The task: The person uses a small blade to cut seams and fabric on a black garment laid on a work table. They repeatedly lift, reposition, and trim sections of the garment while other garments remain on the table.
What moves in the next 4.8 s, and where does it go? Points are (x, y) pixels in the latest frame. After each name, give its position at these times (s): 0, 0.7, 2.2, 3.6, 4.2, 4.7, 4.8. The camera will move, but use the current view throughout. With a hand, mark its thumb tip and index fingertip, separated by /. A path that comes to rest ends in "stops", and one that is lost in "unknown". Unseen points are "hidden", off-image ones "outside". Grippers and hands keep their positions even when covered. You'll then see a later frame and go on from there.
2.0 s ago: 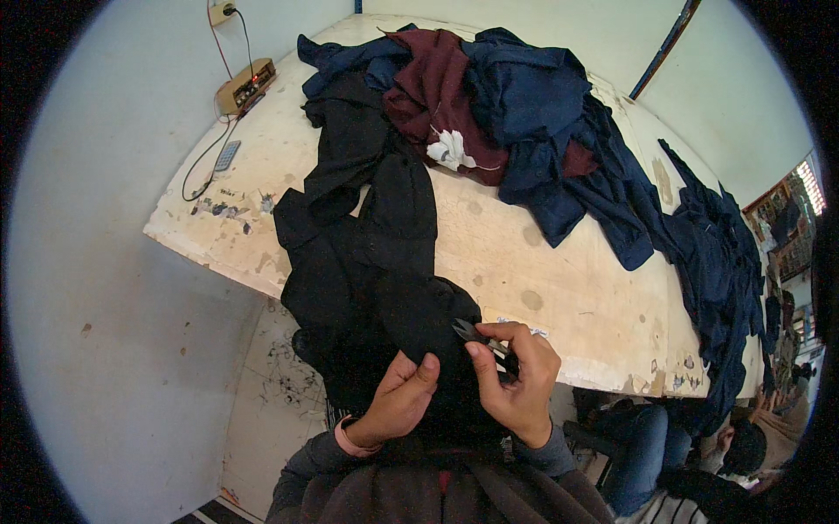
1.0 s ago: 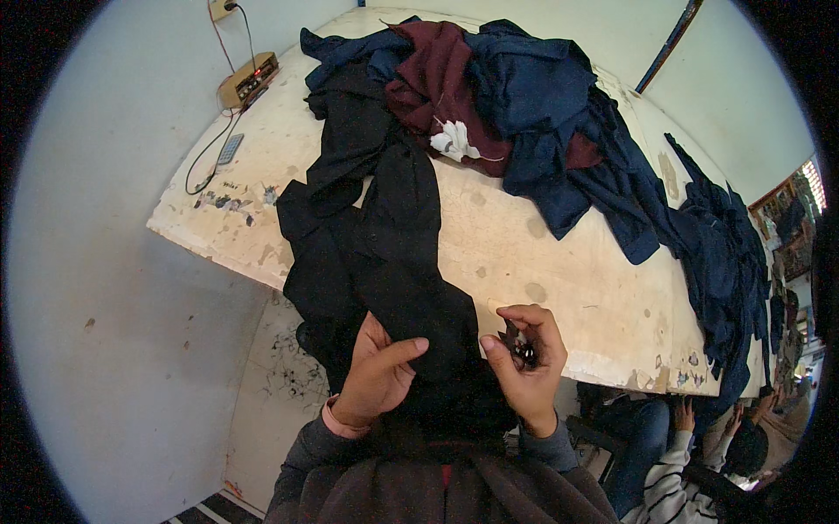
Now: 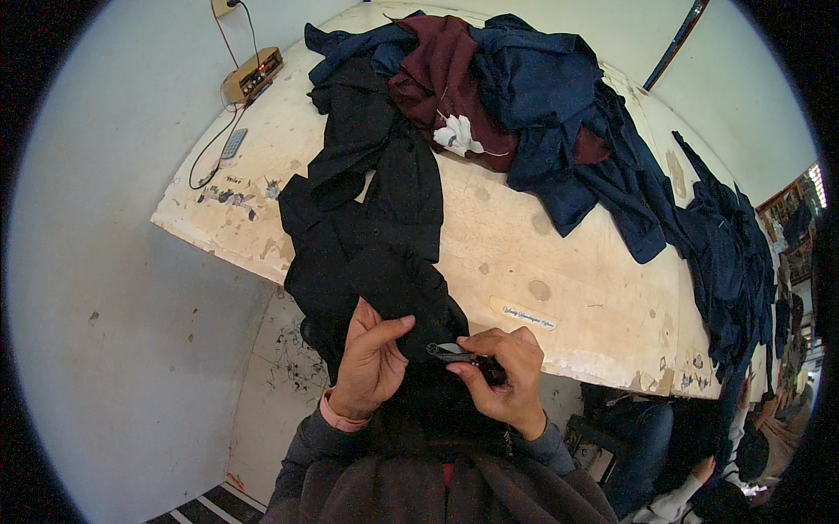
black shirt: (388, 299) (389, 295) (388, 304) (385, 310) (393, 320) (384, 316) (375, 316)
black thread snips: (465, 356) hidden (478, 344) (507, 329) (510, 335) (453, 342) (467, 332)
left hand: (404, 321)/(395, 265) (407, 324)/(410, 286) (418, 323)/(433, 329) (424, 331)/(433, 338) (366, 285)/(397, 274) (339, 290)/(354, 256) (331, 272)/(333, 237)
right hand: (449, 366)/(463, 347) (448, 353)/(435, 343) (458, 344)/(475, 324) (473, 324)/(490, 305) (477, 324)/(496, 327) (431, 334)/(442, 313) (444, 332)/(447, 317)

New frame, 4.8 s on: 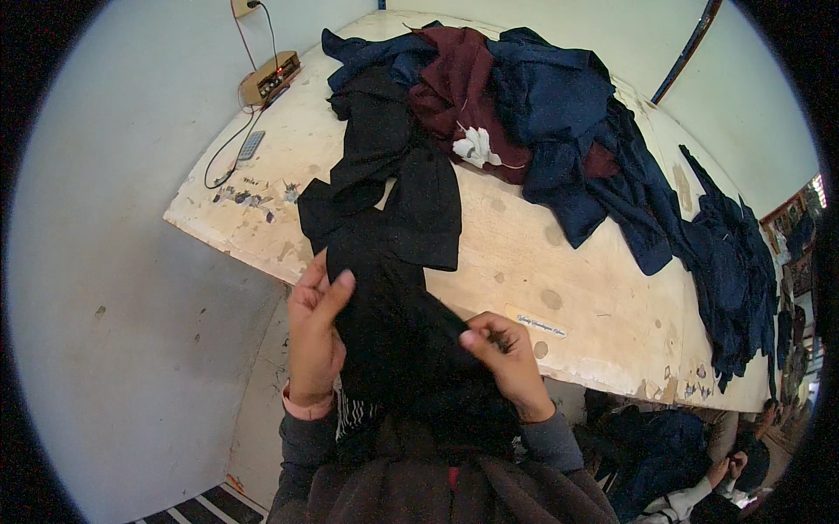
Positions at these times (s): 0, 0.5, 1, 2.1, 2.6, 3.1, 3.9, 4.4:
black shirt: (393, 321) (414, 327) (412, 316) (400, 323) stops
black thread snips: (481, 339) (548, 291) (516, 345) (543, 334) (507, 349) (505, 349) (501, 350) (497, 351)
left hand: (352, 276)/(354, 242) (404, 305)/(415, 280) (385, 295)/(385, 269) (468, 356)/(474, 355) (449, 333)/(466, 333) (462, 350)/(471, 346) (461, 357)/(469, 349) (463, 362)/(468, 353)
right hand: (460, 338)/(462, 323) (520, 282)/(522, 280) (480, 345)/(491, 341) (514, 324)/(517, 322) (498, 350)/(503, 343) (493, 350)/(505, 339) (486, 354)/(498, 342) (479, 357)/(493, 343)

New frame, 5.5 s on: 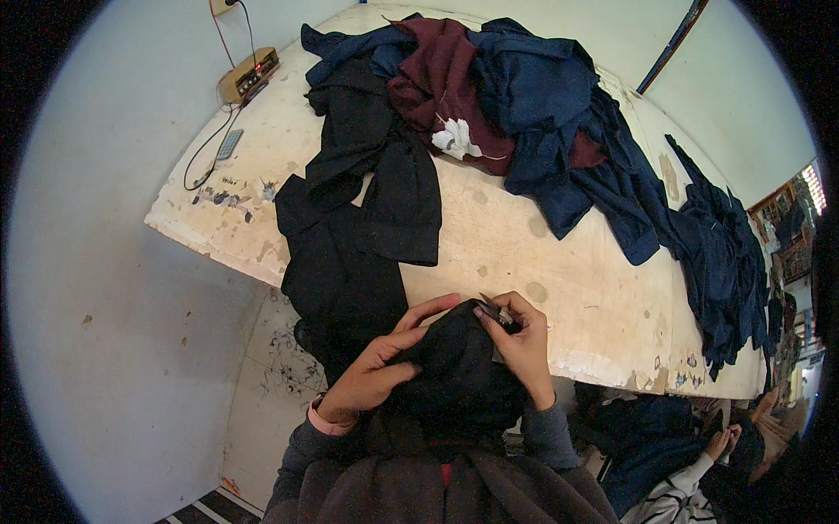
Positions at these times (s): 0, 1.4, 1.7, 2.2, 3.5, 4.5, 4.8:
black shirt: (387, 321) (417, 347) (417, 346) (421, 357) (422, 345) (390, 321) (398, 331)
black thread snips: (501, 314) (500, 314) (500, 317) (497, 361) (510, 332) (497, 329) (522, 341)
left hand: (417, 372)/(460, 325) (413, 368)/(442, 336) (413, 366)/(437, 329) (409, 360)/(441, 348) (406, 361)/(431, 328) (386, 340)/(382, 282) (367, 335)/(377, 287)
right hand: (480, 310)/(489, 306) (466, 327)/(470, 292) (464, 335)/(471, 298) (454, 361)/(461, 347) (473, 344)/(473, 299) (456, 329)/(469, 303) (472, 328)/(488, 328)

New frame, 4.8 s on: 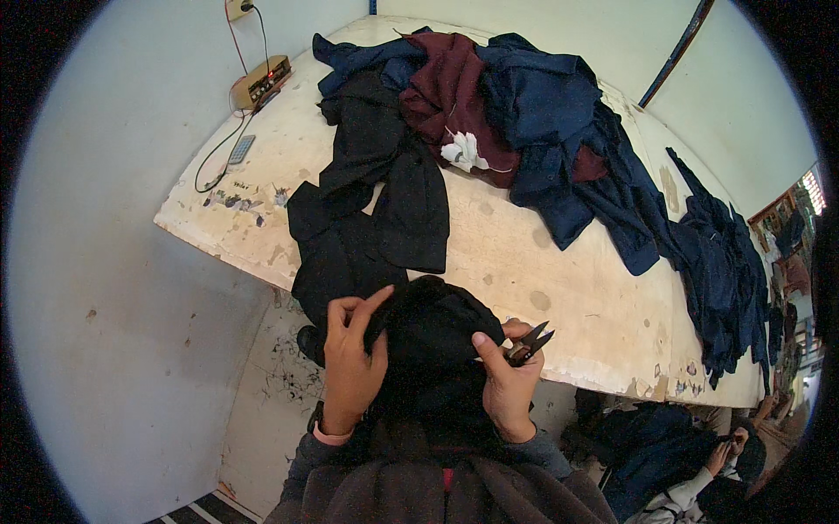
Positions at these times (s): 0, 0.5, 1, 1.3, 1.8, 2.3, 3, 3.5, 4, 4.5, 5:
black shirt: (406, 334) (404, 319) (395, 318) (392, 328) (386, 326) (381, 324) (410, 266) (262, 296) (454, 255) (422, 268) (415, 272)
black thread snips: (527, 346) (458, 395) (442, 389) (464, 380) (463, 406) (503, 353) (577, 225) (449, 391) (486, 342) (523, 287) (578, 377)
left hand: (375, 338)/(387, 292) (403, 349)/(416, 321) (426, 357)/(415, 328) (434, 366)/(401, 357) (447, 370)/(413, 360) (456, 373)/(464, 339) (385, 268)/(423, 255) unknown
right hand: (478, 332)/(494, 333) (450, 371)/(442, 342) (450, 371)/(439, 340) (456, 368)/(447, 345) (469, 381)/(457, 356) (480, 366)/(461, 358) (523, 199)/(540, 161) (451, 397)/(442, 353) (702, 241)/(718, 214) (524, 297)/(540, 256) (560, 366)/(557, 343)

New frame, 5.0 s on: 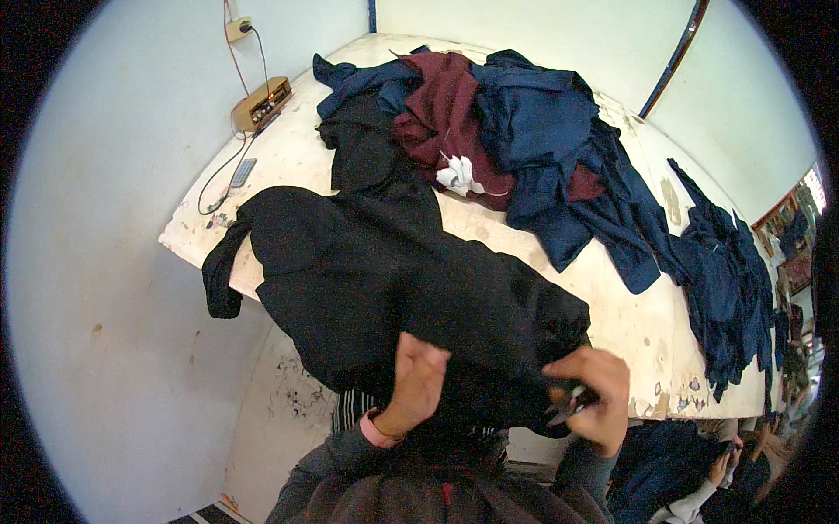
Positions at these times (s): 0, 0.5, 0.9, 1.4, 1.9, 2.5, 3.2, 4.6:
black shirt: (413, 299) (397, 312) (384, 310) (376, 315) (369, 317) (394, 319) (400, 316) (406, 318)
black thread snips: (572, 403) (463, 346) (417, 332) (394, 284) (437, 267) (445, 346) (448, 347) (446, 366)
left hand: (426, 348)/(426, 324) (401, 339)/(392, 319) (406, 347)/(403, 328) (409, 353)/(419, 344) (410, 366)/(405, 341) (387, 356)/(378, 314) (388, 356)/(383, 317) (411, 372)/(414, 354)
right hand: (554, 392)/(550, 370) (446, 356)/(459, 337) (407, 335)/(418, 319) (381, 294)/(398, 278) (417, 280)/(429, 256) (443, 356)/(448, 336) (442, 356)/(448, 339) (443, 360)/(440, 340)

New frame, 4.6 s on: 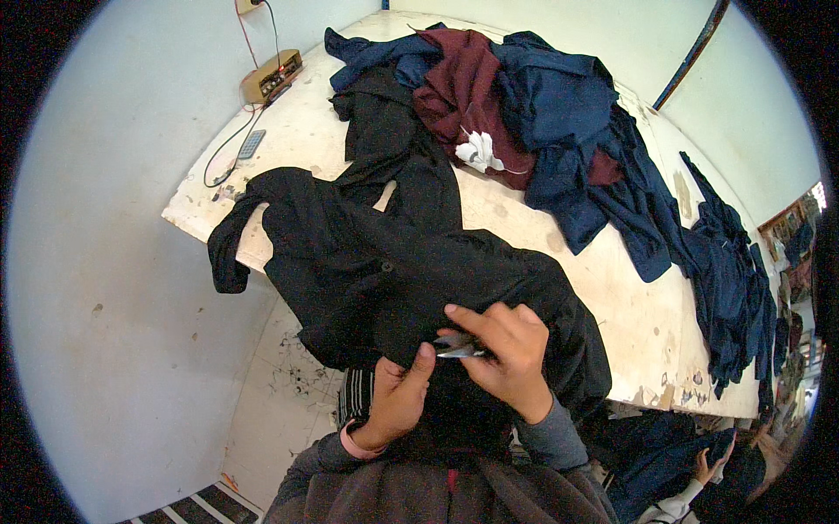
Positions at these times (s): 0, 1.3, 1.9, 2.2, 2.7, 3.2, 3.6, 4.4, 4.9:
black thread snips: (463, 346) (471, 337) (506, 380) (492, 342) (488, 346) (479, 344) (461, 420) (591, 331) (566, 359)
left hand: (424, 351)/(427, 332) (410, 335)/(426, 319) (386, 307)/(428, 293) (391, 312)/(435, 301) (392, 313)/(433, 298) (395, 314)/(434, 299) (385, 300)/(422, 283) (442, 343)/(426, 307) (444, 325)/(431, 293)
right hand: (459, 339)/(457, 318) (466, 345)/(465, 320) (481, 392)/(496, 356) (487, 352)/(500, 330) (483, 355)/(494, 337) (479, 353)/(490, 336) (450, 399)/(452, 385) (572, 294)/(558, 309) (540, 330)/(536, 340)

